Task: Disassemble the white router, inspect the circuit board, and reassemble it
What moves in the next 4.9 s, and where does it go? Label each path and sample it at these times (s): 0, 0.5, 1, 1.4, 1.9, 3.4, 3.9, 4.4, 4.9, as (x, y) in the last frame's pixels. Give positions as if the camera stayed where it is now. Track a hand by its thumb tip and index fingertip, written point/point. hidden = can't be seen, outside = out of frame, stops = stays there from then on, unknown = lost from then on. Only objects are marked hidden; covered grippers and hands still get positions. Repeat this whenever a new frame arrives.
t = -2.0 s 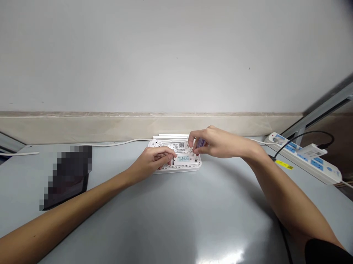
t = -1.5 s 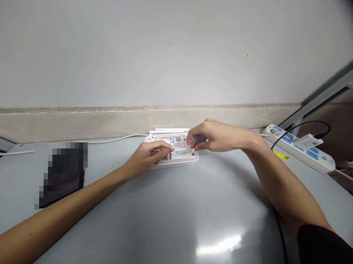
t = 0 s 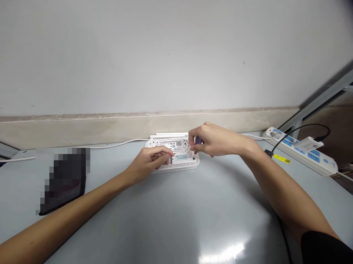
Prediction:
right hand: (198, 149)/(197, 152) (196, 151)/(198, 149) (198, 152)/(198, 153) (192, 149)/(198, 150) (198, 148)/(198, 153) (196, 152)/(190, 148) (195, 150)/(191, 149) (197, 151)/(194, 152) (195, 149)/(195, 152)

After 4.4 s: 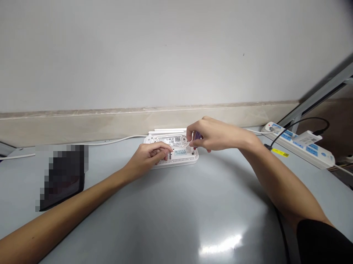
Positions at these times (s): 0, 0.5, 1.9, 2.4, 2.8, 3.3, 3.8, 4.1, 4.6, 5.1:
left hand: (169, 151)/(172, 154) (169, 151)/(172, 154) (157, 138)/(161, 140) (133, 163)/(127, 164) (125, 164)/(127, 165) (138, 166)/(132, 166) (139, 162)/(142, 164) (136, 162)/(139, 164) (138, 163)/(139, 165) (134, 162)/(138, 165)
right hand: (195, 145)/(193, 146) (194, 143)/(194, 146) (196, 139)/(199, 146) (193, 139)/(194, 147) (192, 140)/(190, 147) stops

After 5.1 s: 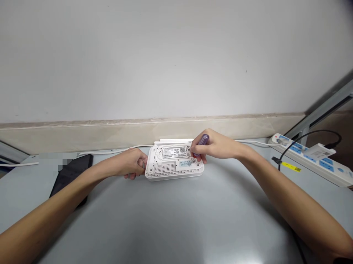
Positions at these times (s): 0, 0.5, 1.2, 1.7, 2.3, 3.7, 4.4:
small black screw: hidden hidden (141, 154) (163, 157) (168, 160) stops
left hand: (139, 173)/(143, 175) (140, 172)/(141, 175) (140, 158)/(141, 160) (166, 158)/(161, 159) (171, 161)/(168, 161) (171, 162)/(167, 163) (172, 164)/(167, 170)

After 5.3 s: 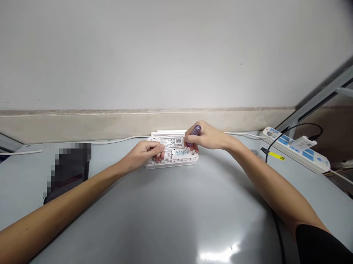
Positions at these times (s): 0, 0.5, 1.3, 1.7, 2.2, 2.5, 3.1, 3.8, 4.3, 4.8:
purple-handled screwdriver: (194, 134) (194, 134) (187, 139) (187, 139) (187, 139) (187, 138) (186, 140) (159, 145) (147, 142) (143, 140)
small black screw: (163, 147) (164, 149) (163, 147) (163, 146) (163, 147) (164, 146) (162, 149) (144, 159) stops
left hand: (165, 147)/(162, 159) (165, 150)/(164, 152) (165, 147)/(164, 154) (165, 147)/(163, 154) (165, 147)/(164, 153) (167, 148)/(165, 153) (161, 139)/(162, 139) (135, 127)/(135, 131) (130, 126)/(131, 129) (154, 140)/(150, 127)
right hand: (189, 142)/(191, 149) (186, 138)/(185, 147) (177, 142)/(174, 147) (178, 143)/(173, 146) (180, 144)/(173, 146) (180, 144)/(175, 147) (180, 143)/(174, 147) (155, 151)/(153, 157) (139, 155)/(146, 153) (180, 142)/(174, 139)

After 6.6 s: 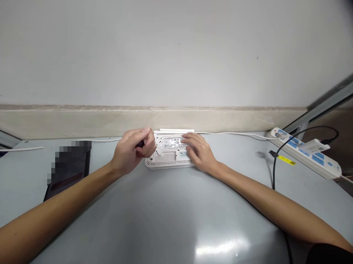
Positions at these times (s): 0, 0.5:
left hand: (150, 130)/(144, 147) (150, 129)/(153, 141)

